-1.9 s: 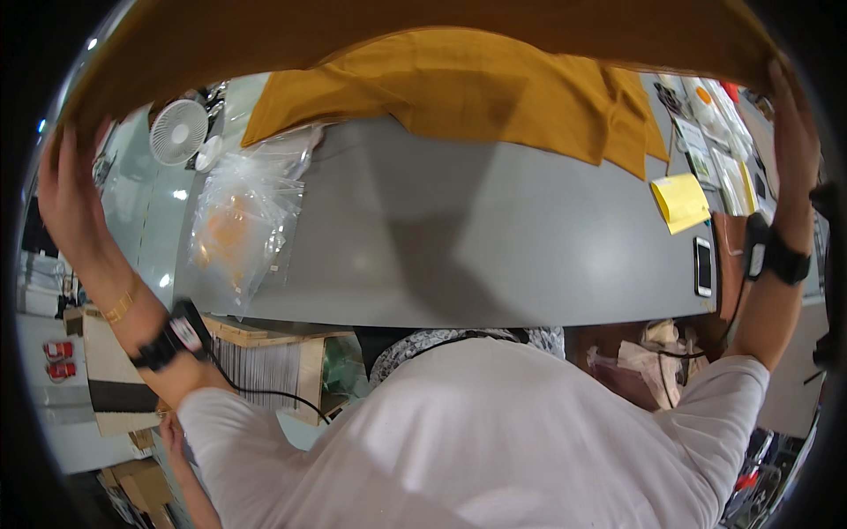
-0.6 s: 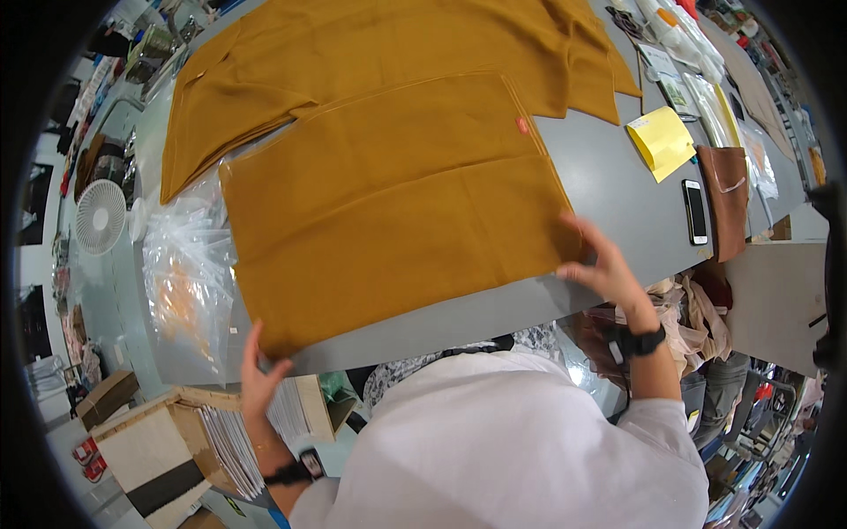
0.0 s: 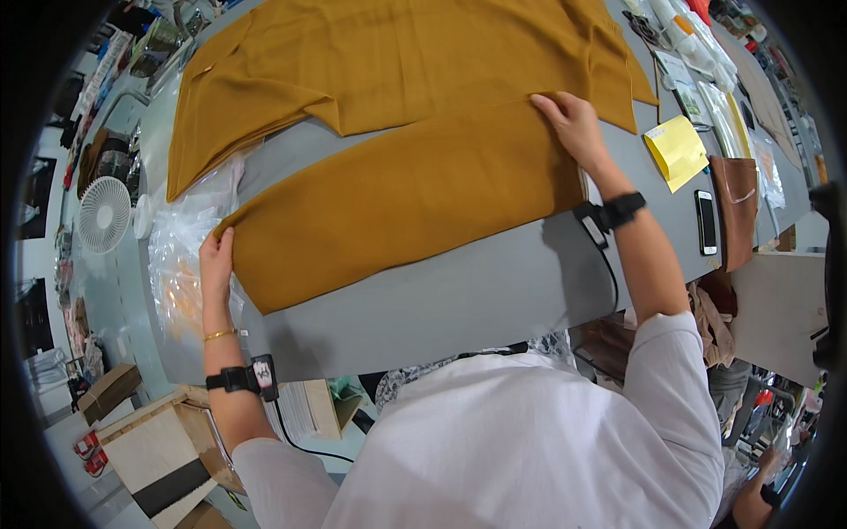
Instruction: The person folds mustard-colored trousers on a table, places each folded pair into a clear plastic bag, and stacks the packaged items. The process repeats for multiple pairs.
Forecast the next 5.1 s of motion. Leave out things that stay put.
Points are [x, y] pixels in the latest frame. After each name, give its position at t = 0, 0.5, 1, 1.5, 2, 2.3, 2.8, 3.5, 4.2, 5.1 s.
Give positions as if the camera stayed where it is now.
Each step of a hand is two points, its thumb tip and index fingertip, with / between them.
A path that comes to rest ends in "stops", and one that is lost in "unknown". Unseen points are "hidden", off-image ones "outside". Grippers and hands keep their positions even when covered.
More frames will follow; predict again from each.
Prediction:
mustard-colored trousers: [404, 196] [448, 194] [387, 249] [380, 244] [385, 244] [387, 232] [426, 224] [431, 212] stops
clear plastic bag: hidden hidden hidden hidden hidden hidden hidden [207, 268] [315, 281] [454, 291]
left hand: [226, 229]/[230, 225] [360, 292]/[322, 237] [288, 236]/[321, 230] [313, 223]/[317, 213] [318, 224]/[319, 219] [348, 222]/[321, 207] [378, 295]/[377, 278] [204, 258]/[197, 263] [356, 329]/[349, 323] [321, 328]/[319, 322]
right hand: [535, 101]/[555, 116] [596, 160]/[609, 164] [367, 232]/[370, 196] [461, 283]/[445, 241] [461, 257]/[451, 208] [449, 205]/[437, 156] [477, 199]/[455, 161] [400, 268]/[385, 222] [375, 345]/[361, 338] [474, 332]/[484, 320]

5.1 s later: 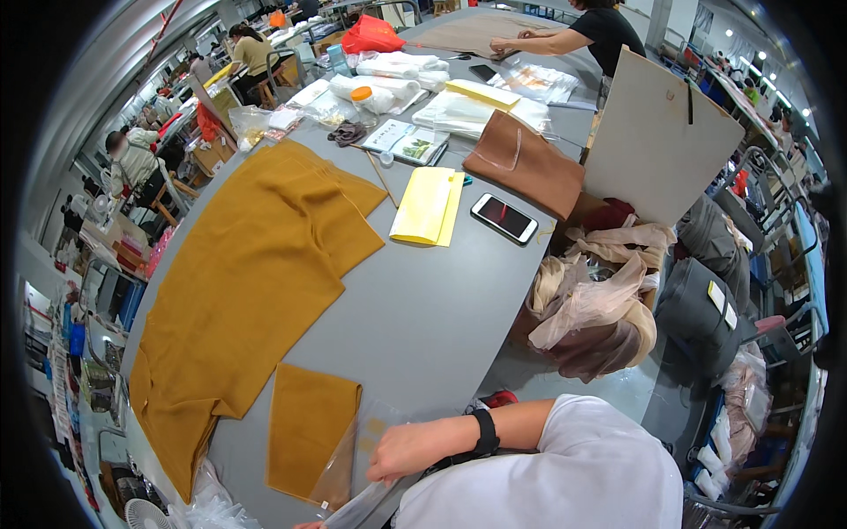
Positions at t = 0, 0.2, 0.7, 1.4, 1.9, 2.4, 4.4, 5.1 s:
mustard-colored trousers: [312, 431] [312, 431] [312, 431] [320, 455] [338, 437] [316, 438] [300, 433] [298, 439]
clear plastic bag: [371, 463] [364, 470] [255, 518] [240, 455] [303, 430] [279, 442] [300, 436] [300, 440]
left hand: outside outside outside [303, 465]/[272, 454] [349, 458]/[332, 440] [304, 485]/[290, 465] [326, 466]/[305, 437] [342, 456]/[312, 429]
right hand: [391, 482]/[391, 471] [394, 470]/[398, 460] [348, 471]/[312, 452] [320, 482]/[300, 450] [348, 437]/[328, 428] [333, 462]/[298, 435] [365, 495]/[328, 483] [344, 443]/[307, 420]

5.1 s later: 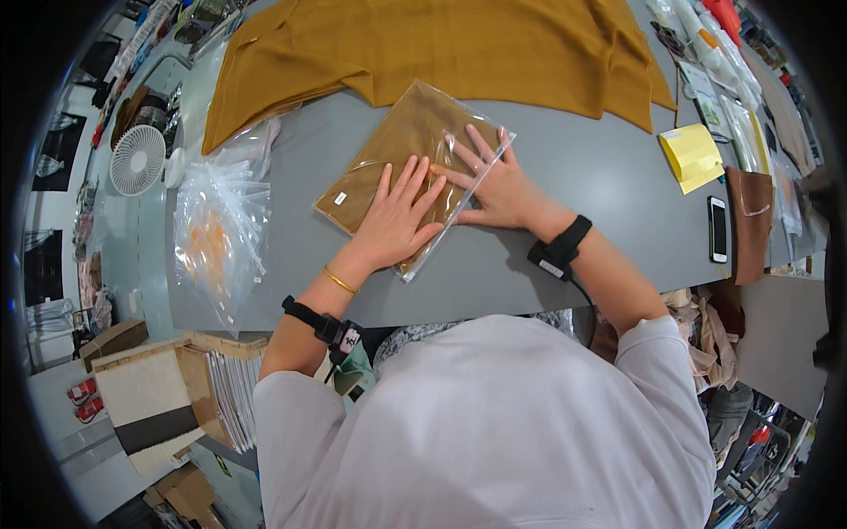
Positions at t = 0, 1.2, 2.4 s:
left hand: [439, 228]/[443, 179] [397, 280]/[395, 273] [346, 250]/[339, 245]
right hand: [453, 218]/[442, 168] [420, 274]/[413, 266] [463, 167]/[434, 129]

